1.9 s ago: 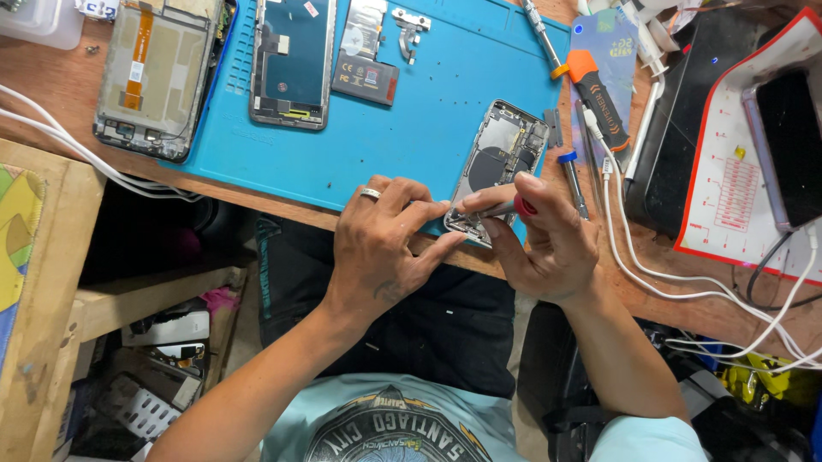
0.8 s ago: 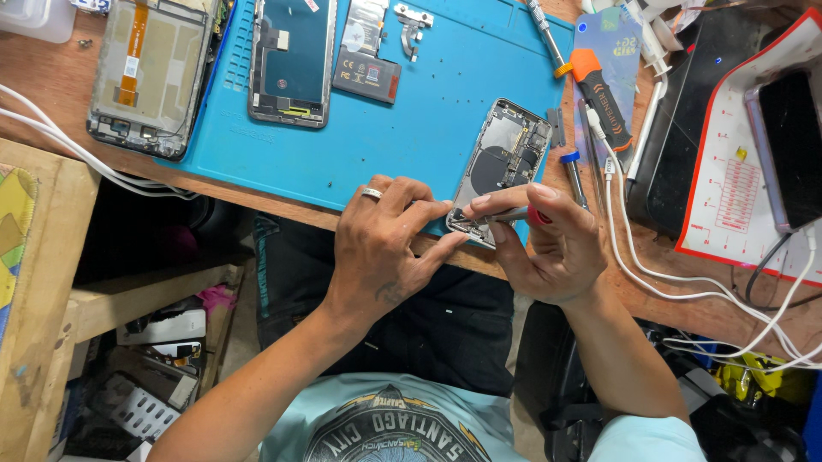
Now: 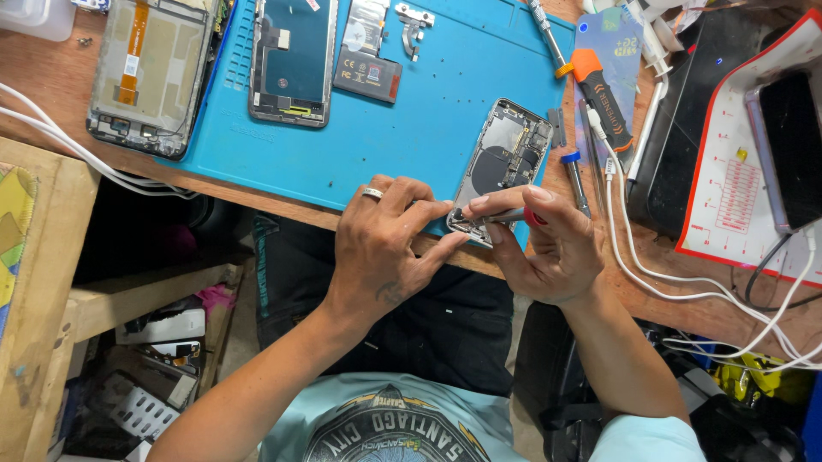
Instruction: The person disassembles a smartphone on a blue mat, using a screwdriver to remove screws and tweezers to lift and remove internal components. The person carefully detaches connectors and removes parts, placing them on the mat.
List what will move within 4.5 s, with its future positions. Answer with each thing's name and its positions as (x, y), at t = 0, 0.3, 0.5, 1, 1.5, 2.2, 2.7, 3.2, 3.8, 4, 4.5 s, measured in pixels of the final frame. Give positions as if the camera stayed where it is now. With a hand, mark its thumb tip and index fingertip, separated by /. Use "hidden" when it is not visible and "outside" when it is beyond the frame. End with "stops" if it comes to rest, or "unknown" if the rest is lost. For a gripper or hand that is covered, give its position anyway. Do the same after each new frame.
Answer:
red-capped precision screwdriver: (502, 217) (503, 218) (505, 220) (516, 216) (553, 207) (616, 213) (624, 193) (584, 259) (567, 260) (565, 259) (555, 252)
right hand: (488, 230)/(529, 191) (489, 229)/(529, 192) (490, 229)/(533, 192) (506, 224)/(559, 186) (540, 212)/(628, 176) (592, 213)/(713, 185) (600, 197)/(722, 158) (563, 257)/(653, 256) (551, 254)/(627, 248) (546, 254)/(625, 246) (538, 254)/(588, 230)

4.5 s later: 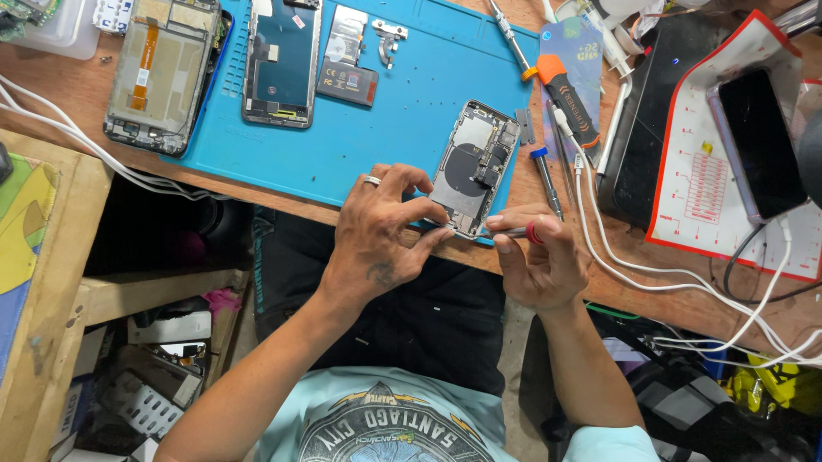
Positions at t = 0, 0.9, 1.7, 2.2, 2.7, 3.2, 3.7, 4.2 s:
red-capped precision screwdriver: (510, 234) (504, 237) (490, 235) (499, 243) (500, 242) (511, 237) (523, 235) (526, 234)
right hand: (498, 239)/(534, 208) (477, 245)/(520, 220) (482, 251)/(516, 221) (484, 253)/(540, 231) (489, 251)/(546, 229) (499, 241)/(560, 220) (514, 238)/(583, 226) (515, 236)/(582, 222)

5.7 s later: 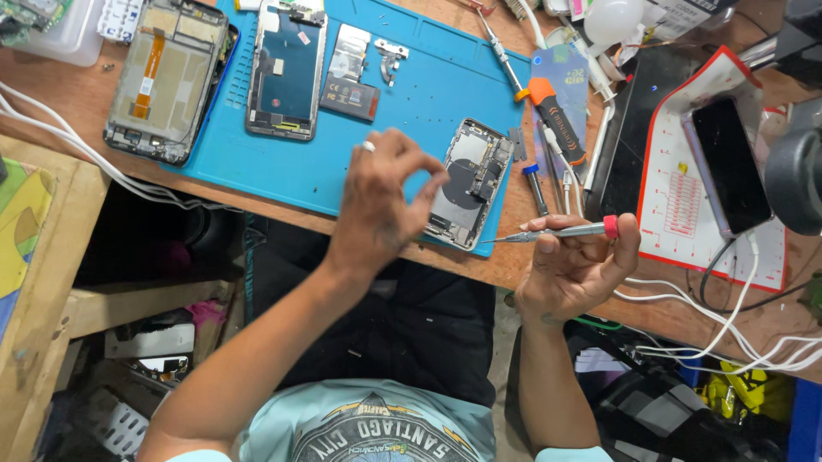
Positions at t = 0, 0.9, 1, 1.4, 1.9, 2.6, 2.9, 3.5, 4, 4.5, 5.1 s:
red-capped precision screwdriver: (552, 234) (558, 232) (558, 232) (562, 229) (562, 228) (562, 232) (560, 233) (560, 230) (556, 232) (546, 229) (482, 251)
left hand: (441, 184)/(436, 178) (443, 141)/(455, 128) (436, 139)/(456, 123) (437, 194)/(446, 180) (449, 253)/(455, 239) (457, 241)/(454, 238) (442, 213)/(445, 209) (442, 239)/(447, 235) (433, 234)/(446, 227) (435, 214)/(448, 207) (420, 237)/(420, 220)
right hand: (545, 238)/(624, 223) (550, 237)/(622, 219) (550, 237)/(622, 219) (559, 230)/(621, 203) (557, 227)/(615, 197) (556, 231)/(610, 201) (555, 231)/(610, 201) (554, 230)/(603, 203) (552, 231)/(599, 204) (537, 227)/(560, 197) (448, 246)/(456, 224)

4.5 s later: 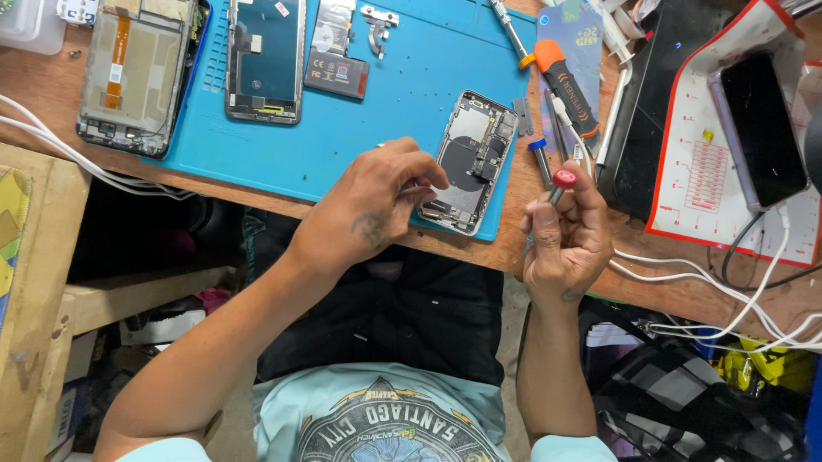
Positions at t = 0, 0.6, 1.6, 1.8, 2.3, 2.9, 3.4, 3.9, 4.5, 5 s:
red-capped precision screwdriver: (550, 205) (479, 232) (478, 237) (476, 233) (477, 230) (479, 236) (478, 241) (490, 235) (543, 198) (522, 214)
left hand: (427, 193)/(441, 185) (412, 219)/(411, 201) (407, 221)/(407, 215) (413, 216)/(410, 204) (416, 211)/(407, 209) (415, 219)/(409, 212) (414, 230)/(411, 218) (412, 227)/(410, 219) (417, 233)/(411, 221) (419, 235)/(413, 223)
right hand: (540, 204)/(567, 170) (444, 226)/(451, 203) (449, 230)/(452, 216) (448, 228)/(452, 217) (450, 224)/(461, 221) (448, 231)/(458, 220) (448, 239)/(458, 226) (458, 234)/(463, 222) (509, 209)/(541, 185) (491, 225)/(520, 186)

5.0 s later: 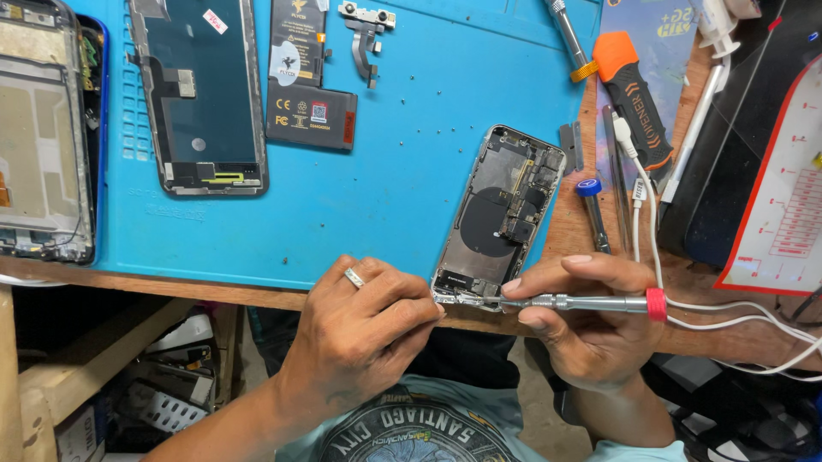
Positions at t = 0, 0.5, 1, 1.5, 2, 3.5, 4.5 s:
red-capped precision screwdriver: (578, 303) (600, 313) (607, 315) (579, 322) (576, 359) (477, 310) (600, 288)
thin silver metal bracket: (459, 299) (456, 300) (455, 300) (457, 300) (454, 301) (440, 320) (450, 316)
left hand: (436, 319)/(429, 314) (432, 323)/(426, 315) (435, 320)/(425, 315) (434, 317)/(427, 311) (428, 313)/(425, 308) (410, 313)/(420, 308) (421, 311)/(419, 315)
right hand: (533, 311)/(577, 257) (570, 322)/(595, 282) (571, 319)/(598, 280) (541, 329)/(577, 286) (579, 383)/(556, 345) (462, 314)/(457, 285) (633, 215)/(659, 202)

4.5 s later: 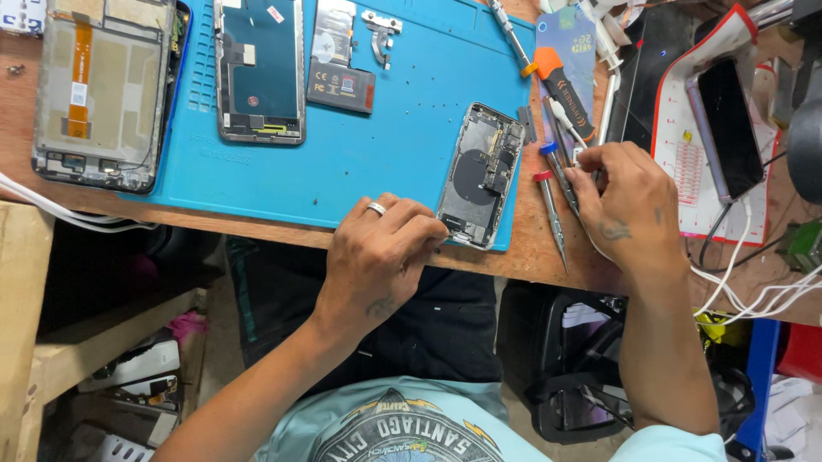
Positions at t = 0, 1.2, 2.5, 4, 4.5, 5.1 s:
long metal tweezers: (560, 150) (555, 239) (539, 249) (570, 225) stops
thin silver metal bracket: (459, 237) (468, 235) (465, 234) (444, 134) (451, 134) (458, 125)
left hand: (434, 241)/(436, 235) (439, 238)/(441, 232) (436, 237)/(441, 229) (417, 120)/(415, 112) (434, 144)/(428, 124) (440, 127)/(434, 114)
right hand: (572, 174)/(586, 163) (509, 243)/(527, 228) (491, 252)/(503, 237) (535, 218)/(552, 215) stops

